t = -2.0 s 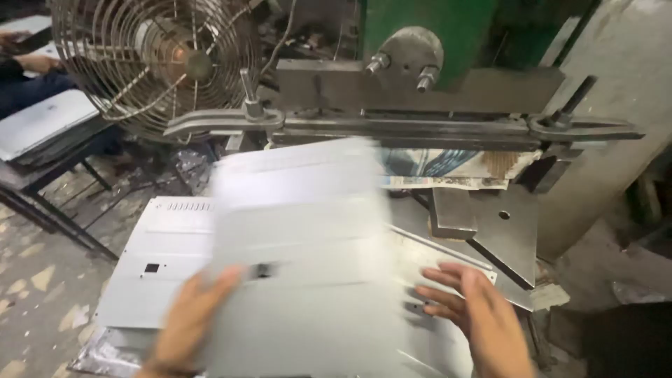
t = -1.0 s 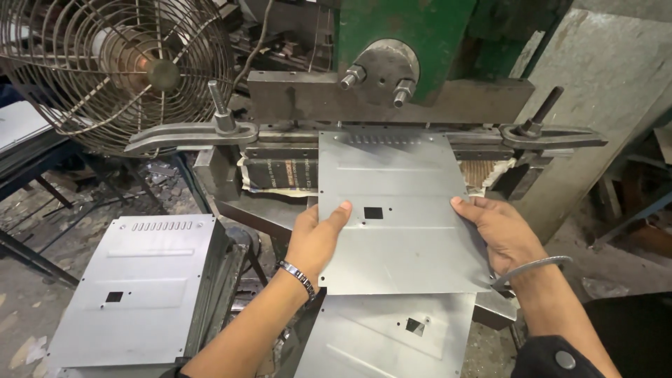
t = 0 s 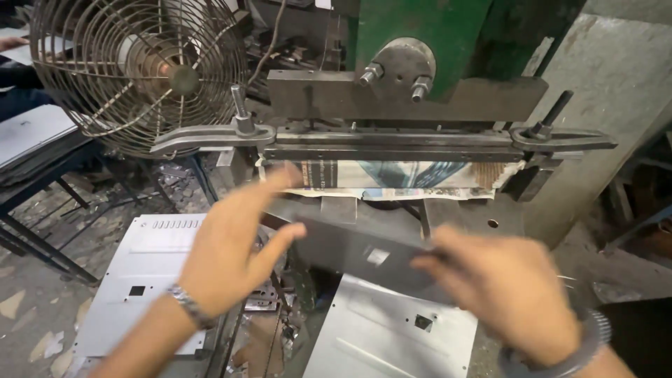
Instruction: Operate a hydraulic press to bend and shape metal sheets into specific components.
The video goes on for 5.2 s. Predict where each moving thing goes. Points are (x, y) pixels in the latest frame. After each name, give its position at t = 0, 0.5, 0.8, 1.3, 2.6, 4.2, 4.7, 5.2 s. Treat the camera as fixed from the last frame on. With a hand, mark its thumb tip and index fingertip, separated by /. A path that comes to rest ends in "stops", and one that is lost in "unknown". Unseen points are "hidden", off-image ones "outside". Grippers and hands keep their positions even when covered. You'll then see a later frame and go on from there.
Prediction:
grey vented metal sheet: (352, 250) (395, 261) (406, 204) (415, 205) (399, 323) (388, 302) stops
grey vented metal sheet: (155, 281) (155, 281) (155, 281) (155, 281) (155, 281) (154, 353) (164, 280) (119, 333)
left hand: (307, 234)/(293, 198) (332, 235)/(345, 233) (354, 180)/(359, 182) (363, 177)/(370, 181) (355, 287)/(349, 310) outside (156, 293)/(100, 295) (37, 375)/outside
right hand: (416, 281)/(432, 259) (459, 246)/(443, 252) (460, 195)/(451, 201) (464, 190)/(457, 201) (472, 328)/(455, 341) unknown

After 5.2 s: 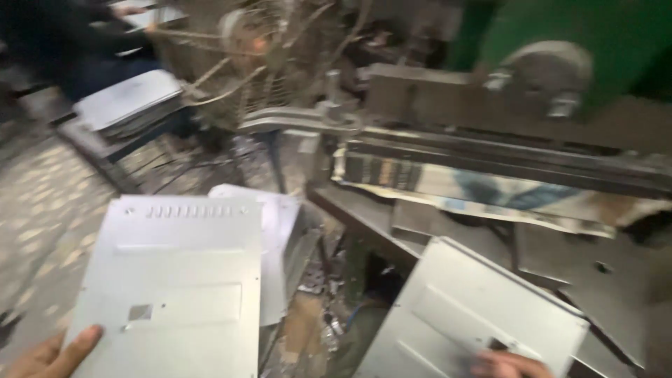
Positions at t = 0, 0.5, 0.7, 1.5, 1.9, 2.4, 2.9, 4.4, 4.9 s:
grey vented metal sheet: (173, 299) (518, 243) (523, 246) (525, 249) (514, 306) (516, 261) (513, 235) (470, 354) (456, 356)
left hand: (103, 323)/(100, 333) (439, 239)/(445, 245) (444, 236)/(452, 245) (442, 239)/(448, 243) (400, 340)/(399, 307) (407, 223)/(388, 214) (418, 208)/(415, 233) (394, 320)/(393, 338) (373, 310)/(360, 289)

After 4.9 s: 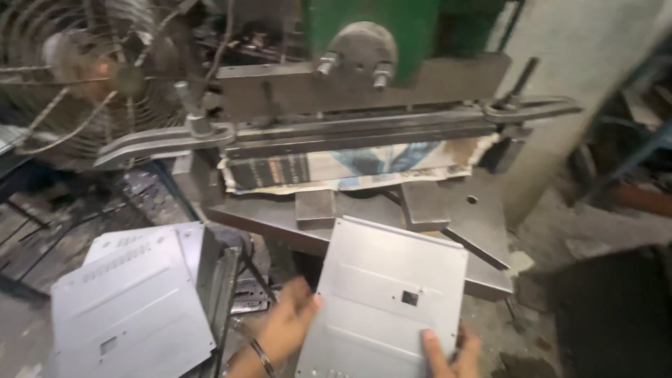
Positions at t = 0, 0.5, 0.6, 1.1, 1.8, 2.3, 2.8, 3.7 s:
grey vented metal sheet: (131, 320) (112, 358) outside (347, 243) (398, 202) stops
left hand: (311, 294)/(298, 278) outside outside (262, 260)/(277, 244) (339, 194)/(348, 196) (341, 195)/(349, 202) unknown
right hand: (435, 334)/(461, 326) (461, 276)/(460, 266) (467, 272)/(464, 263) (428, 240)/(421, 243) (453, 195)/(439, 203) (453, 196)/(440, 203) (412, 236)/(432, 161) (448, 181)/(436, 195)

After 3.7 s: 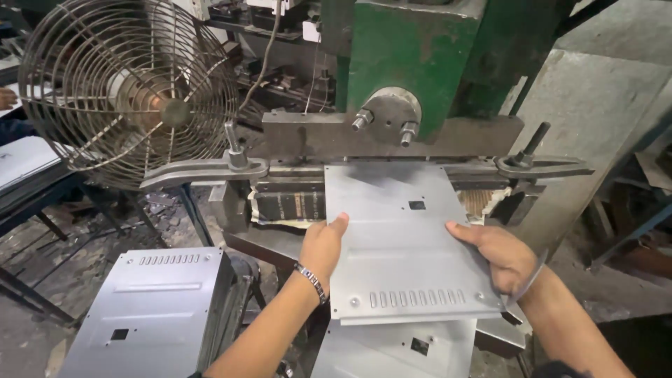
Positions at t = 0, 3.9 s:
grey vented metal sheet: (404, 239) (403, 334)
grey vented metal sheet: (149, 323) (301, 311)
left hand: (345, 214)/(355, 223) (241, 333)/(246, 318)
right hand: (451, 227)/(439, 239) (430, 305)/(427, 297)

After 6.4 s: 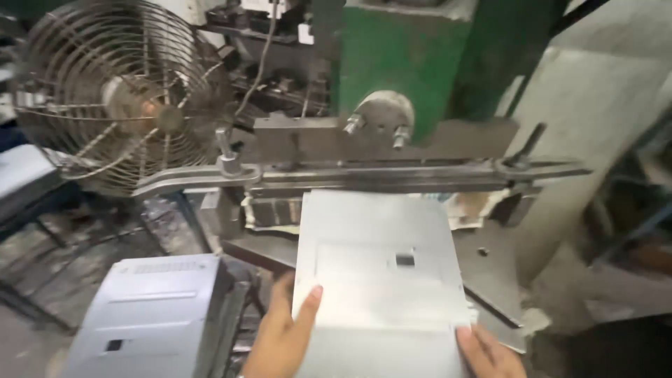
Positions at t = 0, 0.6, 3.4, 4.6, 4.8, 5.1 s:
grey vented metal sheet: (378, 294) (444, 254) (419, 372) stops
grey vented metal sheet: (145, 331) (145, 331) outside (445, 277) (422, 350) outside
left hand: (324, 288)/(294, 263) (381, 245)/(382, 237) outside (386, 287)/(386, 291) (383, 370)/(377, 333) (335, 286)/(325, 235)

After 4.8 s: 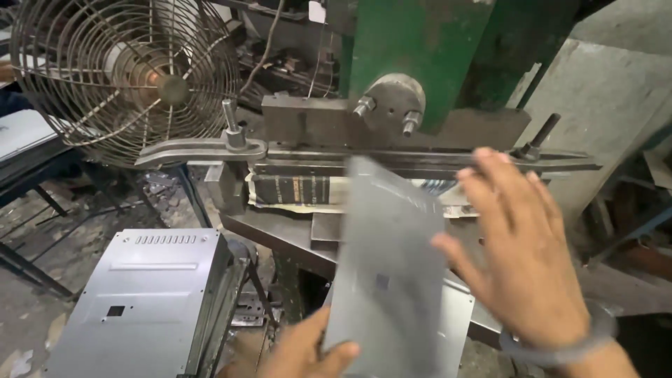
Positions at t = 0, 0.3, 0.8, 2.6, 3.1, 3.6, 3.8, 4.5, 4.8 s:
grey vented metal sheet: (391, 278) (351, 314) (392, 217) (381, 323) (360, 317) stops
grey vented metal sheet: (143, 302) (143, 302) (143, 302) (143, 302) (138, 305) outside (257, 314) (388, 221) (399, 225)
left hand: (347, 327)/(342, 294) (301, 246)/(293, 194) (345, 213)/(343, 216) (320, 310)/(321, 299) (90, 279)/(60, 282) outside/(95, 359) (171, 338)/(182, 320) (342, 217)/(349, 220) (344, 220)/(350, 222)
right hand: (442, 238)/(472, 173) (404, 325)/(413, 307) (453, 211)/(433, 223) (422, 359)/(449, 350) unknown

